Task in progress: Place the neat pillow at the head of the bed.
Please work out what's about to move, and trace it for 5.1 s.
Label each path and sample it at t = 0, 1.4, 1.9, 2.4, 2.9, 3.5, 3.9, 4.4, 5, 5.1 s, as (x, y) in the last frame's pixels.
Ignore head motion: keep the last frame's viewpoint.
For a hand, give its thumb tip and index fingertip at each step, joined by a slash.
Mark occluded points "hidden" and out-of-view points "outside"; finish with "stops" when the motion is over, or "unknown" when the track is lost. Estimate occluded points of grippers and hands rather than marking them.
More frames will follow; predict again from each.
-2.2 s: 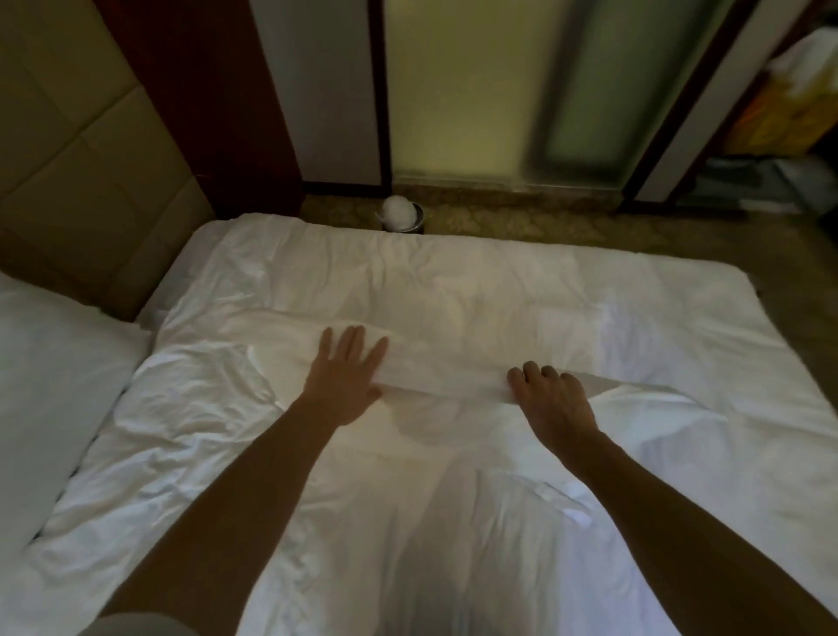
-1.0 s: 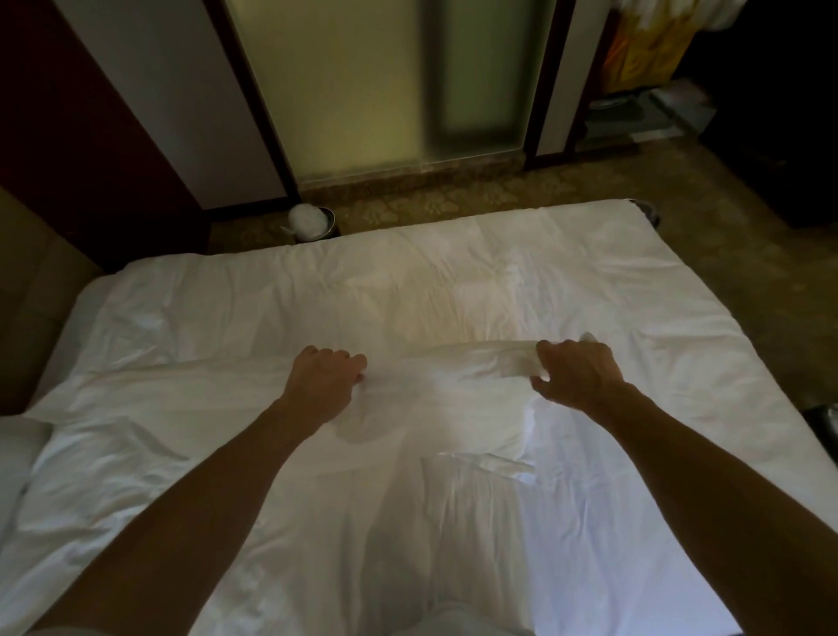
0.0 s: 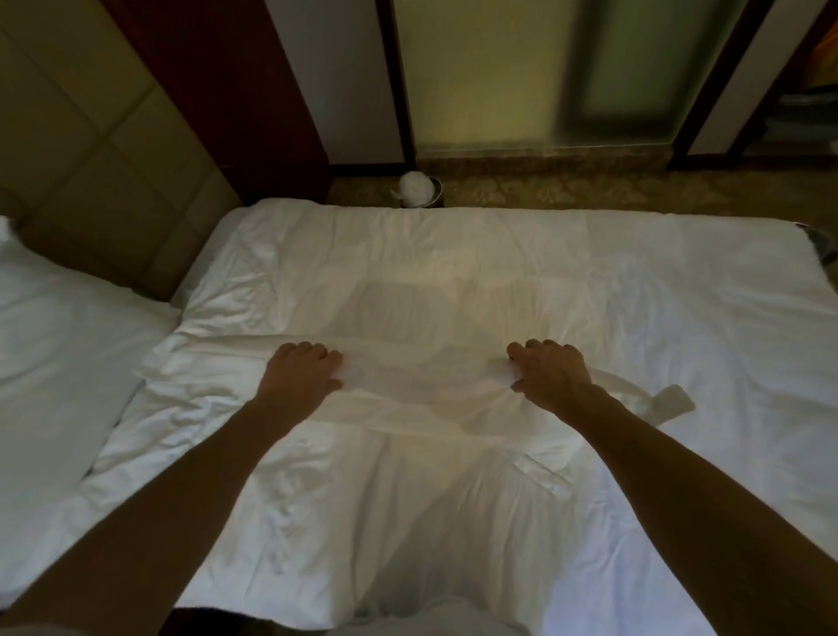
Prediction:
white pillow with flanged pillowcase: (412, 400) (355, 383) (287, 356) (309, 356) (322, 352) (310, 313) (266, 276) (233, 274) (213, 255) (201, 241)
left hand: (334, 386)/(330, 364) (197, 390)/(198, 359) (113, 338)/(102, 322) (154, 350)/(154, 322) (174, 316)/(174, 301) (143, 271)/(142, 261) (118, 250)/(120, 239) (100, 263)/(106, 253) (62, 249)/(62, 244) (55, 230)/(51, 226)
right hand: (510, 380)/(515, 354) (386, 352)/(388, 339) (308, 291)/(309, 271) (331, 301)/(336, 274) (354, 265)/(352, 258) (330, 208)/(325, 203) (271, 171)/(267, 169) (219, 152)/(217, 151) (177, 134)/(175, 133) (172, 119)/(168, 119)

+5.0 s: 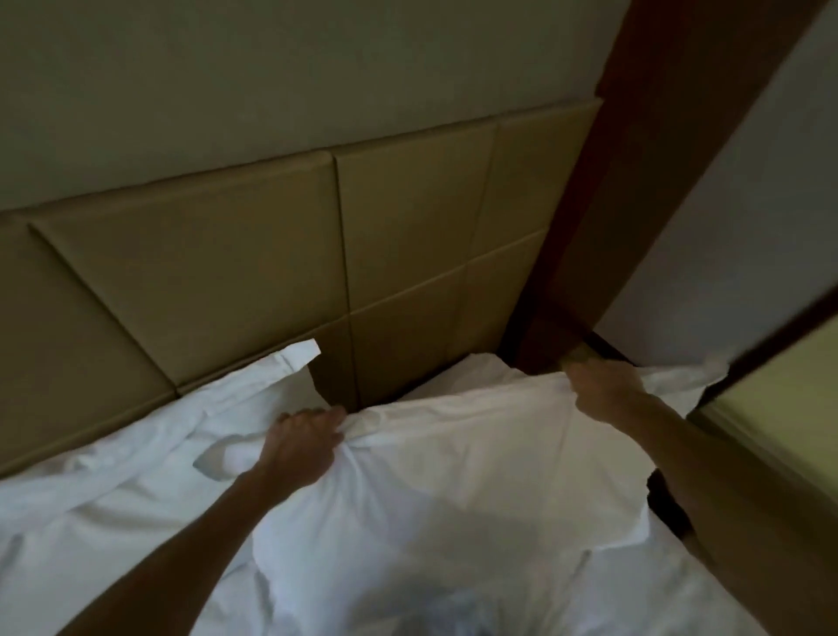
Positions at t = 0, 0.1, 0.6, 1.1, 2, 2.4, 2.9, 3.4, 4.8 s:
white pillow with flanged pillowcase: (465, 492) (473, 455) (517, 326) (496, 328) (455, 337) (458, 335) (505, 317) stops
left hand: (340, 427)/(344, 407) (353, 406)/(353, 385) (397, 318)/(385, 299) (392, 309)/(384, 297) (380, 296)/(383, 272) (398, 268)/(420, 236) (402, 271)/(423, 237) (352, 329)/(341, 328) (422, 284)/(429, 265)
right hand: (579, 387)/(570, 374) (582, 354)/(572, 342) (595, 248)/(588, 243) (554, 258)/(548, 258) (499, 287)/(493, 269) (492, 285)/(488, 266) (432, 346)/(412, 322) (422, 377)/(413, 363) (456, 340)/(464, 310)

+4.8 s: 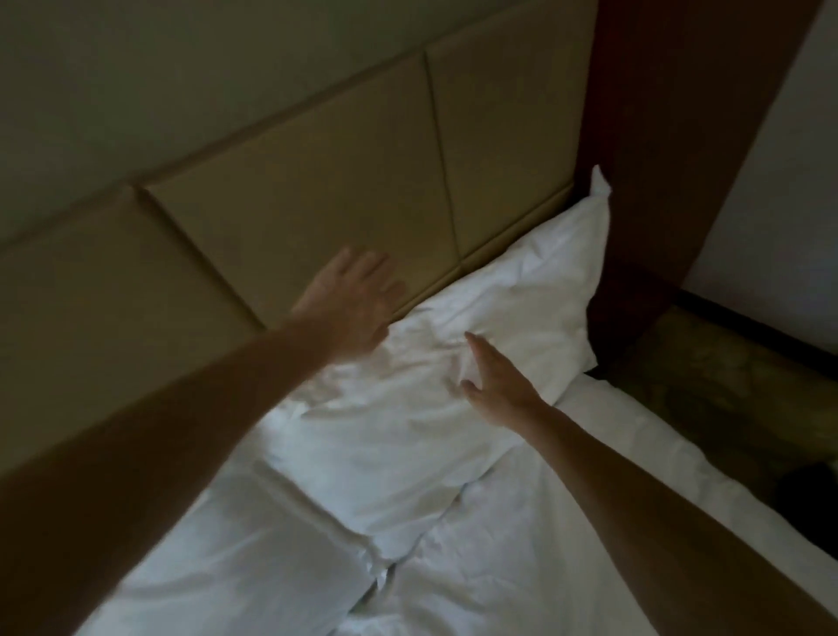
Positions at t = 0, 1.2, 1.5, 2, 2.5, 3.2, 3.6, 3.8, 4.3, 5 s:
white pillow with flanged pillowcase: (452, 374) (452, 374) (452, 374) (452, 374) (452, 374) (501, 346) (500, 340) (497, 345) (473, 366) (473, 366)
left hand: (381, 322)/(390, 291) (526, 427)/(532, 406) (570, 328)/(588, 299) (562, 371)/(575, 343) (555, 269)/(569, 240) (491, 133)/(517, 71) (495, 137)/(527, 71) (494, 136)/(524, 70) (494, 133)/(523, 70) (185, 488)/(200, 444)
right hand: (463, 379)/(469, 333) (589, 434)/(616, 397) (591, 434)/(614, 397) (590, 433)/(613, 396) (610, 330)/(608, 320) (601, 214)/(588, 226) (604, 186)/(620, 196) (592, 200)/(586, 204) (573, 226)/(579, 216) (303, 371)/(300, 374)

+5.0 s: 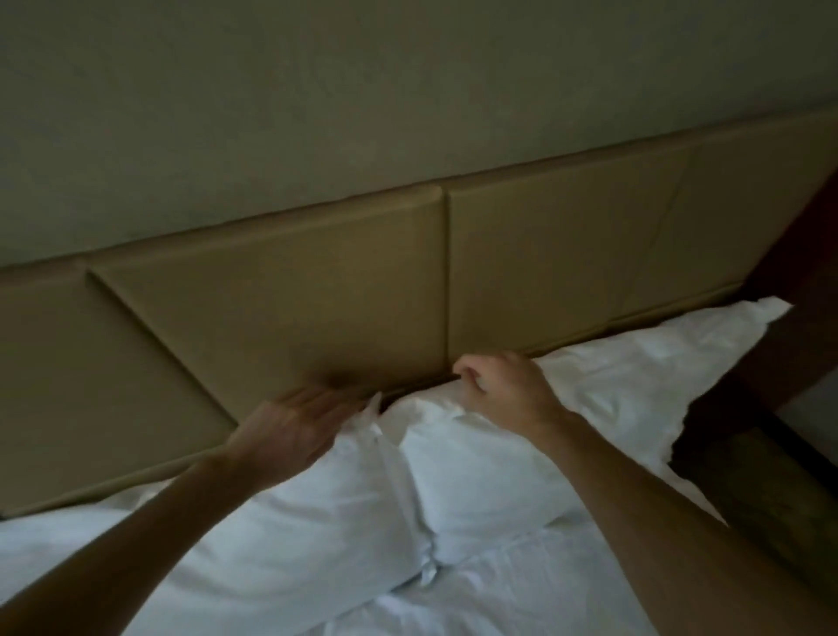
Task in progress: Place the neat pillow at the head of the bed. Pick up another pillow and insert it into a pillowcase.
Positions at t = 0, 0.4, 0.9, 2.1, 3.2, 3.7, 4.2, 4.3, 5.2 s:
left hand: (336, 434)/(358, 401) (205, 508)/(204, 478) (165, 539)/(202, 487) outside unknown
right hand: (466, 374)/(458, 374) (329, 441)/(338, 419) (364, 436)/(378, 401) outside unknown

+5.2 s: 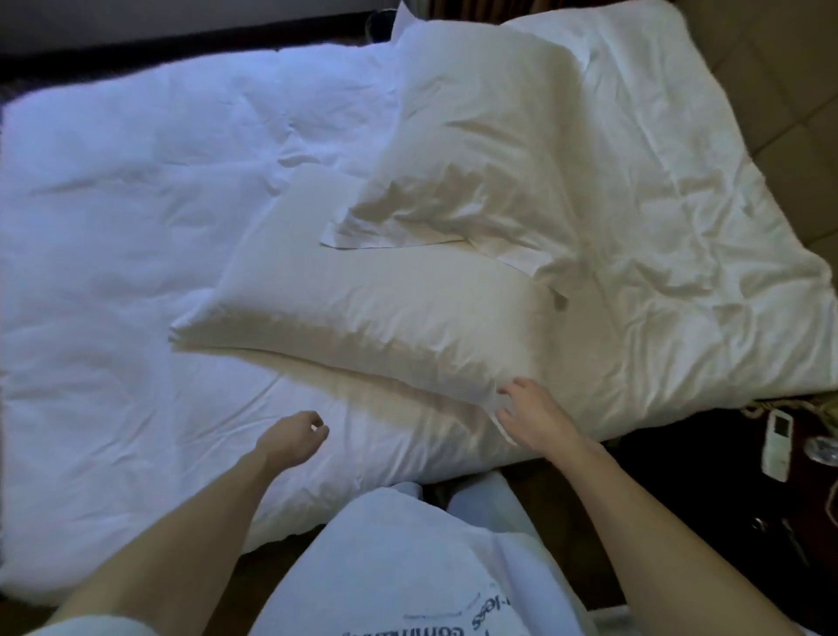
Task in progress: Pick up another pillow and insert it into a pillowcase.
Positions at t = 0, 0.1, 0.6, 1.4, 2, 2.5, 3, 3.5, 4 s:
white pillow with flanged pillowcase: (380, 299) (383, 300) (378, 312) (380, 296) (310, 256) (362, 283) (437, 384) (426, 363) (423, 381)
left hand: (324, 427)/(317, 430) (340, 408)/(330, 413) (377, 321)/(367, 351) (356, 318)/(356, 326) (275, 141)/(253, 156) (336, 203)/(309, 199) (414, 361)/(414, 337) (315, 303)/(307, 290) (377, 363)/(361, 327)
right hand: (500, 408)/(500, 390) (497, 391)/(496, 370) (498, 332)/(489, 304) (445, 337)/(461, 288) (362, 312)/(365, 285) (466, 177)/(419, 11) (523, 368)/(532, 341) (548, 321)/(552, 323) (503, 374)/(514, 343)

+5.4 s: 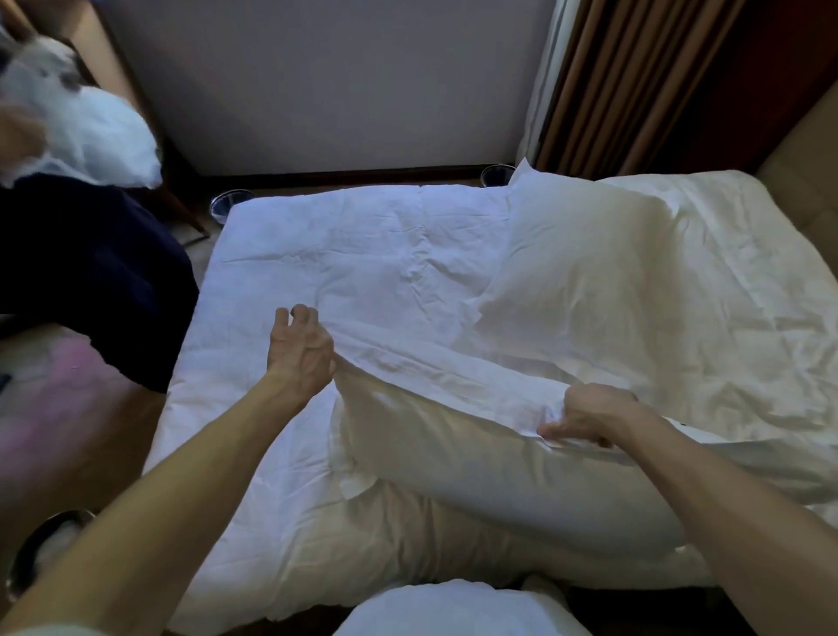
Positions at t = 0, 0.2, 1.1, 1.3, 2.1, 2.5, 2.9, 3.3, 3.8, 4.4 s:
white pillow with flanged pillowcase: (524, 459) (519, 455) (521, 446) (508, 436) (516, 431) (518, 437) (523, 441) (517, 444) (512, 455) (540, 434)
left hand: (322, 351)/(306, 341) (311, 351)/(302, 352) (504, 379)/(500, 368) (514, 385)/(500, 379) (509, 376)/(497, 378) (509, 380)/(495, 379) (510, 391)/(498, 385) (457, 389)/(453, 384) (428, 407)/(431, 389) (474, 348)/(469, 335)
right hand: (545, 416)/(585, 424) (544, 413)/(585, 424) (598, 433)/(626, 433) (693, 435)/(718, 438) outside/(822, 447) (819, 494)/(810, 499) (721, 400)/(719, 384) (596, 415)/(580, 411) (604, 444)/(602, 439) (670, 439)/(673, 431)

